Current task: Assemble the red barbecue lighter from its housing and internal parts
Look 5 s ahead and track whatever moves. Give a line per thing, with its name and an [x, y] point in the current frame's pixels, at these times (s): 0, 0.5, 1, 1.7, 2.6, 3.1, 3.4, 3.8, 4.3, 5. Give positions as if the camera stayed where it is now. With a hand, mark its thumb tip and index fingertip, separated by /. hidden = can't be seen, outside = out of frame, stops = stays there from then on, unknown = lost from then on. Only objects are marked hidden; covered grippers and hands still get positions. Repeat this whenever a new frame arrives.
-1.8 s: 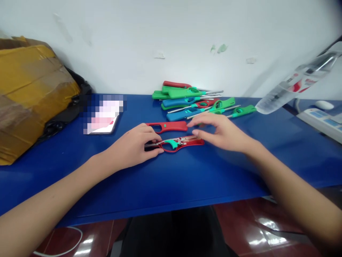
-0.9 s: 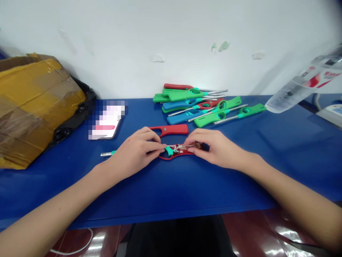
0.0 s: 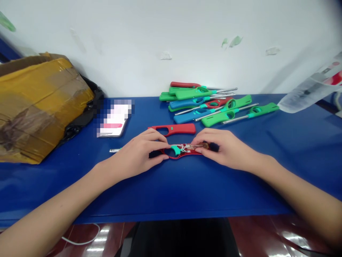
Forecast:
red lighter housing cover: [173, 129] [173, 129] [173, 129] [173, 129] [170, 130] [183, 138] [182, 144] [181, 148] stops
left hand: [168, 156]/[172, 151] [169, 161]/[176, 150] [172, 166]/[179, 153] [168, 161]/[174, 148] [155, 130]/[155, 119] [158, 138]/[166, 132] [161, 150]/[167, 139] [159, 152]/[167, 148] [161, 149]/[169, 148] [164, 155]/[170, 146]
right hand: [199, 149]/[192, 149] [199, 152]/[193, 149] [197, 155]/[192, 149] [198, 139]/[192, 132] [177, 133]/[175, 129] [193, 145]/[184, 134] [191, 150]/[181, 137] [191, 154]/[181, 142] [190, 154]/[181, 142] [192, 154]/[182, 145]

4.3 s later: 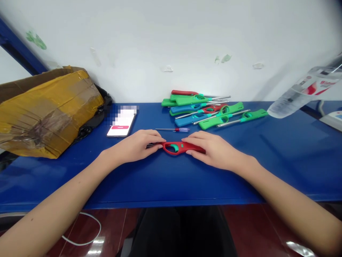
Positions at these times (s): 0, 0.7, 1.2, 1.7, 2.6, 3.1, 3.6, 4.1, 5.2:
red lighter body with metal nozzle: [175, 150] [176, 150] [179, 141] [179, 144] [179, 143] [179, 143] [179, 138] stops
red lighter housing cover: [181, 146] [182, 147] [186, 140] [186, 142] [187, 141] [186, 142] [187, 139] [188, 135] [184, 136]
green lighter trigger: [175, 148] [175, 148] [180, 139] [179, 142] [179, 142] [179, 144] hidden hidden hidden
left hand: [163, 147]/[169, 146] [166, 152]/[171, 145] [176, 146]/[180, 138] [177, 148]/[179, 140] [176, 149]/[178, 138] [174, 141]/[174, 144] [175, 142]/[173, 139] [175, 140]/[178, 133] [175, 141]/[170, 138]
right hand: [188, 152]/[181, 142] [189, 151]/[181, 144] [192, 143]/[186, 137] [192, 144]/[185, 137] [201, 146]/[193, 137] [203, 145]/[197, 137] [203, 146]/[198, 137] [202, 144]/[204, 119] [196, 138]/[190, 134]

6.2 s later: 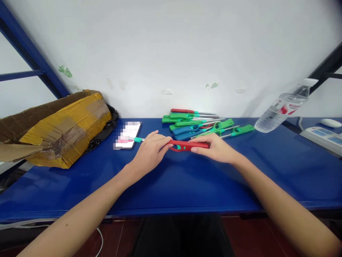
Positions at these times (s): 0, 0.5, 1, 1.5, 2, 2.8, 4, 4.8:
red lighter body with metal nozzle: [178, 146] [177, 146] [174, 149] [184, 150] [181, 159] [174, 156] [174, 156] [173, 153]
red lighter housing cover: [183, 145] [182, 145] [180, 150] [188, 152] [186, 158] [180, 156] [179, 155] [178, 152]
green lighter trigger: [178, 148] [175, 147] [173, 148] [183, 150] [179, 153] [175, 156] [174, 158] [174, 151]
small purple-handled screwdriver: hidden hidden hidden hidden hidden [176, 142] [185, 130] [195, 127]
left hand: [171, 145]/[173, 144] [180, 157]/[180, 139] [177, 154]/[183, 130] [180, 158]/[186, 139] [180, 163]/[186, 150] [177, 164]/[179, 153] [176, 156]/[178, 148] [160, 126]/[162, 132]

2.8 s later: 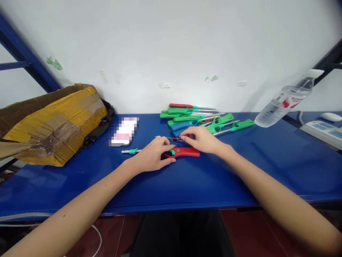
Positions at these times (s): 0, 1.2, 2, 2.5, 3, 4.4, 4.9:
small purple-handled screwdriver: [174, 138] [183, 126] [193, 122] [189, 128] [195, 122] [190, 132] [191, 131]
left hand: [175, 160]/[177, 150] [174, 152]/[177, 144] [157, 122]/[160, 128] [174, 167]/[181, 152] [170, 147]/[173, 144] [169, 135]/[169, 139] [170, 137]/[170, 140]
right hand: [183, 137]/[179, 139] [191, 130]/[191, 130] [200, 116]/[199, 115] [194, 123]/[193, 121] [202, 116]/[200, 115] [196, 127]/[194, 126] [197, 126]/[196, 124]

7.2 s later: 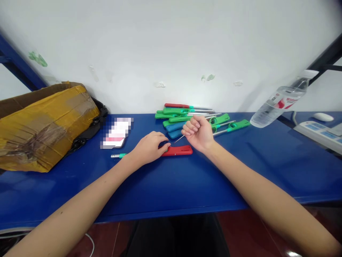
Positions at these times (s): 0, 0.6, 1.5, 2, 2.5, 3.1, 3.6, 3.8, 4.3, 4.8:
red lighter body with metal nozzle: [166, 153] [166, 153] [166, 158] [169, 159] [168, 159] [164, 153] stops
red lighter housing cover: [172, 151] [172, 151] [172, 157] [175, 159] [174, 158] [170, 152] stops
small purple-handled screwdriver: [186, 133] [187, 133] [188, 136] [187, 138] [187, 137] [189, 136] [195, 131] stops
tiny screw: [176, 149] [176, 149] [176, 149] [176, 149] [176, 149] [176, 149] [176, 148] [174, 147] [166, 128] [172, 129]
left hand: [170, 144]/[170, 143] [170, 145]/[172, 143] [174, 166]/[165, 157] [175, 168]/[172, 155] [175, 166]/[172, 155] [177, 152]/[173, 151] [176, 147]/[174, 149] [174, 145]/[172, 149] [166, 128]/[166, 131] [174, 130]/[172, 132]
right hand: [192, 114]/[201, 128] [195, 111]/[202, 127] [194, 116]/[202, 129] [193, 119]/[201, 131] [195, 116]/[203, 129] [197, 115]/[205, 128] [205, 110]/[212, 124] [207, 109]/[213, 124] [208, 108]/[214, 124] [210, 108]/[217, 123]

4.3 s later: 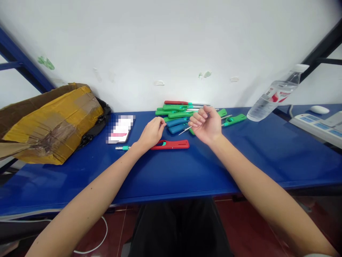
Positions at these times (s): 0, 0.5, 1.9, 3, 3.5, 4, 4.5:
small purple-handled screwdriver: [192, 126] [193, 126] [190, 121] [189, 121] [190, 121] [213, 112] [219, 111]
tiny screw: [165, 124] [170, 125] [173, 124] [173, 124] [175, 125] hidden hidden
left hand: [166, 124]/[166, 127] [173, 125]/[171, 127] [171, 121]/[173, 125] [171, 120]/[173, 125] [175, 122]/[176, 128] [169, 120]/[166, 119] [177, 135]/[171, 118]
right hand: [203, 104]/[209, 118] [205, 104]/[211, 118] [208, 110]/[211, 118] [207, 109]/[211, 119] [206, 108]/[210, 118] [232, 101]/[232, 111] [236, 104]/[237, 110]

